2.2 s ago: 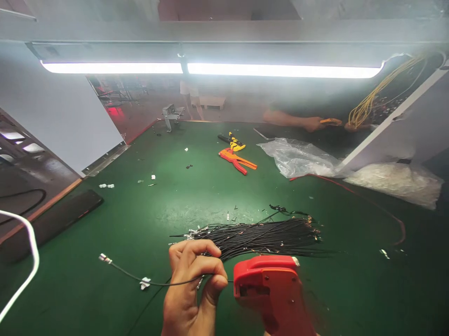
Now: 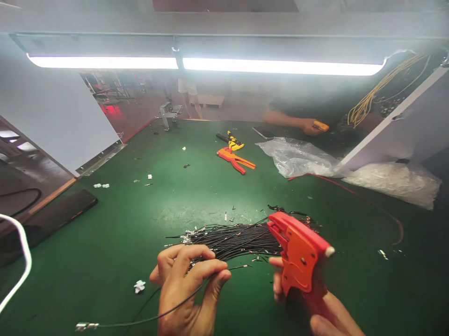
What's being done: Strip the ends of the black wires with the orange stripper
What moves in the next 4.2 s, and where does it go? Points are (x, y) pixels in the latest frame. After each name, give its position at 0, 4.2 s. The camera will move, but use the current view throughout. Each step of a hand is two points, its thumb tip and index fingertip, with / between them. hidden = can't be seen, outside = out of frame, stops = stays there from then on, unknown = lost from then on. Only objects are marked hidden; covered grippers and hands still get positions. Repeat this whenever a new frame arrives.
red-orange wire stripper: (300, 259) (258, 300)
left hand: (216, 266)/(223, 270) (257, 307)/(259, 305)
right hand: (307, 322)/(272, 270) (283, 297)/(277, 306)

